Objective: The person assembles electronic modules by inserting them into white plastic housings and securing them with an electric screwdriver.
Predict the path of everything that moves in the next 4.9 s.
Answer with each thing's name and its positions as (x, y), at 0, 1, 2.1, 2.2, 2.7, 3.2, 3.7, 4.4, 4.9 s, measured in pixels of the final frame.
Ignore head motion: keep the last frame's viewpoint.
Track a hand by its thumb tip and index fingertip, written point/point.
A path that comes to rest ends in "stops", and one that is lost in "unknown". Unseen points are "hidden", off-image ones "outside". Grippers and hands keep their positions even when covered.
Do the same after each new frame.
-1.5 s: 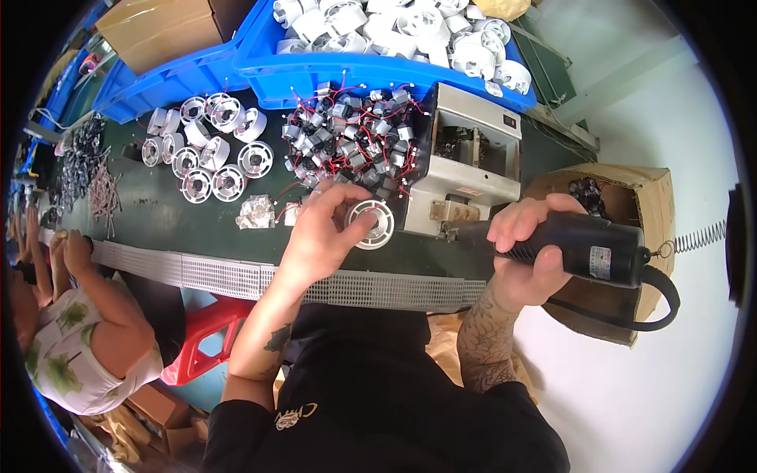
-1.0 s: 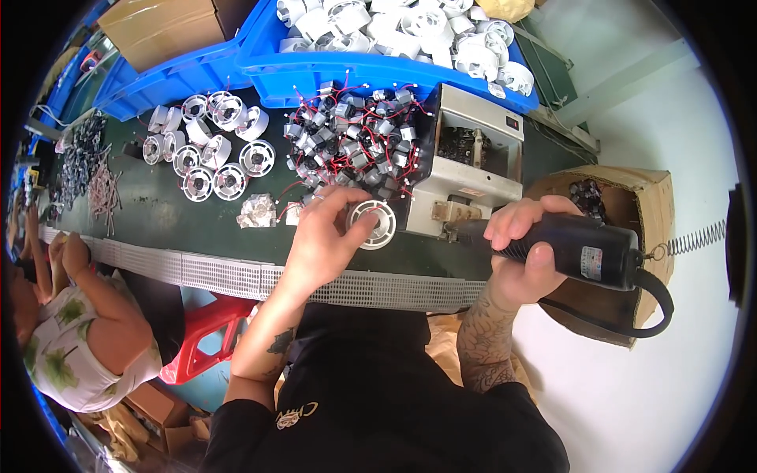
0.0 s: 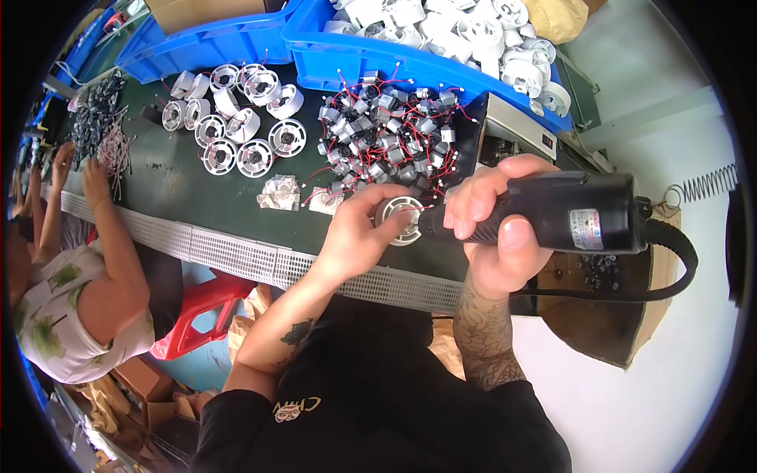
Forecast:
black electric screwdriver: (550, 213) (590, 267) (577, 276) (576, 276) (580, 292) (593, 283) (597, 267) (592, 271) (556, 219)
white plastic housing: (400, 220) (266, 108) (228, 69) stops
left hand: (408, 216)/(408, 196) (292, 125)/(260, 98) (385, 249)/(402, 228) (397, 249)/(406, 220) (383, 118)/(387, 109) (415, 213)/(409, 204) (400, 211)/(399, 199) (398, 218)/(391, 199) (400, 218)/(396, 197)
right hand: (514, 227)/(510, 152) (587, 299)/(580, 219) (557, 296)/(558, 229) (552, 298)/(553, 228) (555, 313)/(564, 243) (574, 302)/(582, 234) (580, 277)/(590, 212) (576, 308)/(571, 207) (528, 244)/(518, 158)

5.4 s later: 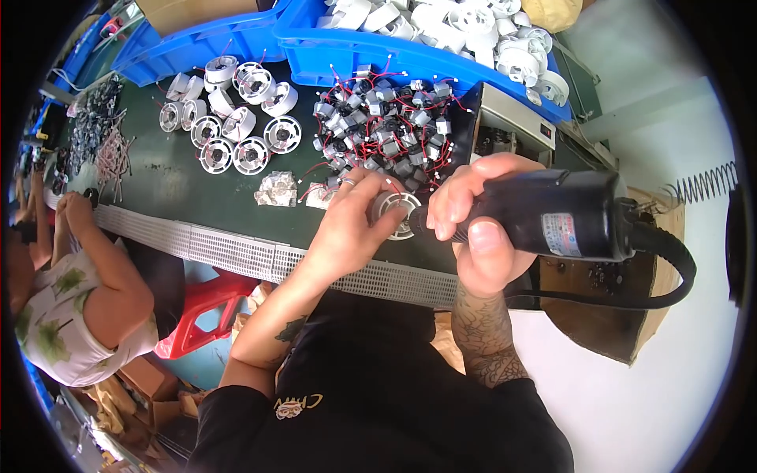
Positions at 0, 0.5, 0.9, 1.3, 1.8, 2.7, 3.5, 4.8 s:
black electric screwdriver: (535, 214) (586, 268) (581, 278) (580, 274) (576, 278) (575, 273) (579, 285) (599, 262)
white plastic housing: (396, 215) (252, 101) (234, 68) stops
white plastic housing: hidden hidden hidden (340, 12) outside (397, 214) (393, 214) (400, 216)
small module with red wires: hidden hidden hidden hidden hidden hidden (376, 112) (398, 216)
left hand: (402, 214)/(396, 194) (252, 93)/(247, 92) (359, 19)/(331, 6) (349, 21)/(328, 6) (340, 18)/(322, 10) (390, 216)/(398, 177) (381, 127)/(385, 108) (399, 209)/(399, 201)
right hand: (473, 228)/(485, 152) (583, 309)/(581, 214) (553, 306)/(564, 222) (570, 297)/(566, 221) (550, 299)/(561, 223) (557, 295)/(558, 221) (562, 306)/(564, 228) (594, 274)/(593, 204)

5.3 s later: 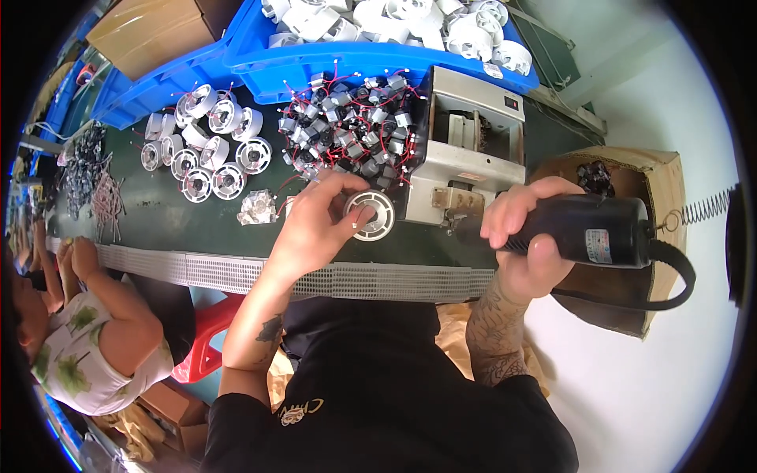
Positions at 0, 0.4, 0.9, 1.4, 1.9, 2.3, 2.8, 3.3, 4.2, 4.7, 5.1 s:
black electric screwdriver: (568, 228) (539, 215) (493, 199) (488, 188) (557, 232) (556, 242) (540, 251) (551, 254) (546, 256) (550, 257) (558, 255)
white plastic housing: (370, 215) (373, 214) (372, 216) (373, 216) (257, 133) (234, 105) (197, 129) stops
white plastic housing: hidden hidden hidden hidden hidden hidden hidden (297, 44) (373, 217) stops
small module with red wires: (368, 215) (370, 215) (370, 216) (372, 216) (259, 133) hidden hidden hidden hidden hidden hidden
small module with red wires: hidden hidden hidden hidden hidden hidden hidden hidden (377, 158) (364, 158) (366, 176)
left hand: (367, 214)/(362, 194) (372, 213)/(370, 191) (376, 215)/(373, 193) (375, 215)/(374, 191) (251, 128)/(250, 120) (224, 91)/(219, 92) (310, 25)/(286, 13) (287, 35)/(285, 30) (384, 169)/(377, 144) (369, 174)/(374, 149) (360, 226)/(385, 216)
right hand: (542, 250)/(546, 174) (520, 265)/(494, 135) (435, 225)/(437, 137) (413, 215)/(419, 139) (534, 270)/(530, 173) (530, 261)/(528, 191) (488, 269)/(514, 203) (520, 272)/(527, 204) (512, 277)/(516, 203) (499, 278)/(523, 206) (525, 275)/(529, 200)

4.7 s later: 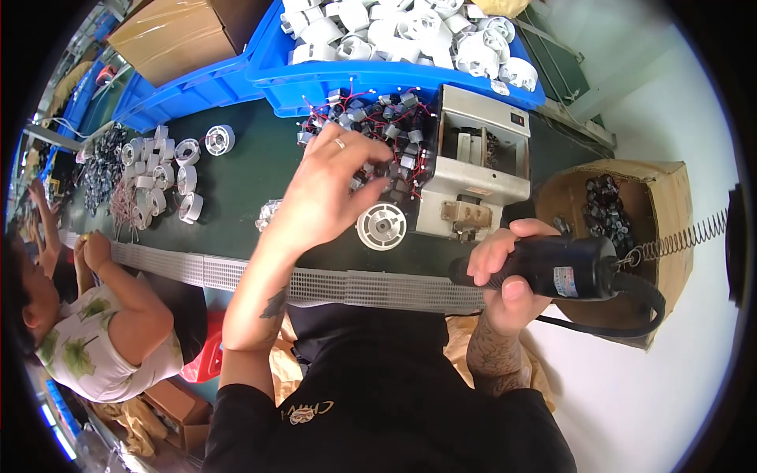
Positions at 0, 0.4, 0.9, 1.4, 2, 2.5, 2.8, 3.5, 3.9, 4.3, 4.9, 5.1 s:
black electric screwdriver: (549, 266) (557, 264) (580, 240) (566, 234) (529, 217) (500, 200) (491, 193) (493, 196) (484, 206) (579, 231) (557, 261) (559, 261)
white plastic housing: (382, 226) (382, 226) (382, 226) (382, 226) (384, 226) (384, 227) (385, 227) (386, 228) (384, 225) (347, 206) (286, 171) (269, 161)
small module with red wires: (376, 171) (379, 189) (381, 209) (384, 227) (384, 225) (386, 227) (388, 226) (389, 226) (387, 225) (348, 206) hidden hidden
left hand: (381, 187)/(386, 164) (372, 236)/(396, 227) (369, 239)/(398, 222) (386, 250)/(370, 197) (384, 222)/(373, 203) (386, 223)/(374, 212) (387, 222)/(374, 210) (387, 225)/(375, 210) (387, 225)/(373, 210) (354, 219)/(329, 168) (318, 53)/(307, 28) (315, 52)/(301, 50)
right hand: (500, 285)/(524, 218) (524, 282)/(531, 212) (542, 243)/(564, 182) (531, 252)/(538, 186) (473, 257)/(471, 151) (431, 223)/(444, 149) (426, 218)/(435, 141) (431, 219)/(436, 150) (423, 227)/(430, 154) (600, 278)/(577, 170) (526, 292)/(523, 201) (533, 286)/(532, 209)

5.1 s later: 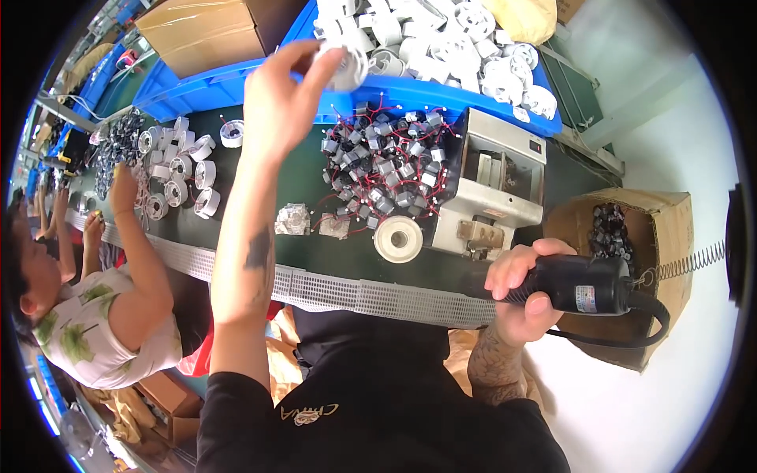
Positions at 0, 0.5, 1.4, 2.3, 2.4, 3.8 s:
black electric screwdriver: (565, 284) (556, 278) (551, 295) (575, 289) (574, 289) (539, 244)
white plastic housing: (292, 166) (256, 143) stops
white plastic housing: (342, 66) (402, 242) stops
small module with red wires: hidden hidden (335, 119) (394, 217) (394, 217) (400, 239)
left hand: (348, 64)/(332, 59) (400, 239)/(401, 219) (339, 107)/(328, 112) (420, 221)/(413, 214) (418, 221)/(412, 210) (405, 237)/(400, 220)
right hand: (541, 306)/(544, 234) (525, 300)/(531, 229) (522, 318)/(528, 246) (557, 311)/(557, 231) (554, 311)/(559, 233) (514, 274)/(498, 165)

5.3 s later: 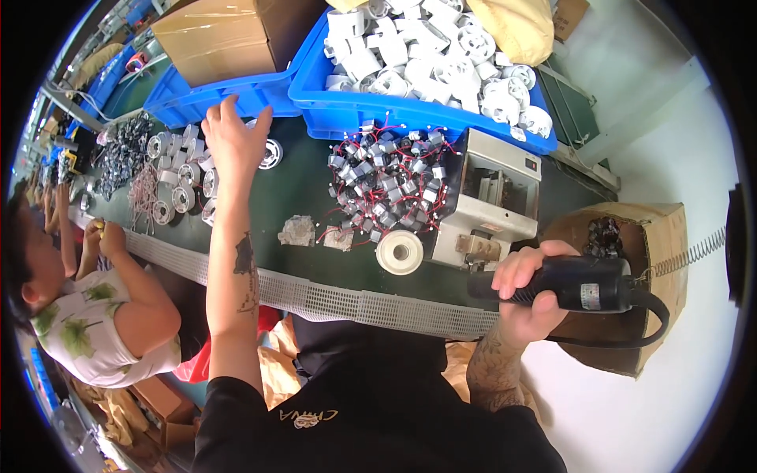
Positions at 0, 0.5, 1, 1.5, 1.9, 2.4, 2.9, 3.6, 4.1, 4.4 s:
black electric screwdriver: (568, 283) (550, 294) (554, 288) (554, 294) (563, 291) (565, 291) (580, 291) (571, 269) (563, 271) (556, 264)
white plastic housing: hidden (386, 65) (407, 253) stops
small module with red wires: hidden hidden hidden (407, 209) (406, 228) hidden hidden (399, 250) stops
left hand: (272, 111)/(244, 99) (398, 84)/(380, 57) (406, 278)/(399, 249) (409, 213)/(404, 202) (407, 211)/(407, 204) (408, 251)/(408, 242) (399, 281)/(413, 239) (406, 252)/(405, 231) (399, 246)/(393, 232) (390, 266)/(399, 256)
right hand: (550, 304)/(550, 235) (519, 322)/(527, 245) (525, 311)/(534, 241) (529, 320)/(534, 244) (542, 317)/(544, 242) (542, 313)/(546, 241) (560, 306)/(573, 241) (536, 269)/(558, 224) (549, 305)/(541, 217) (540, 297)/(534, 201)

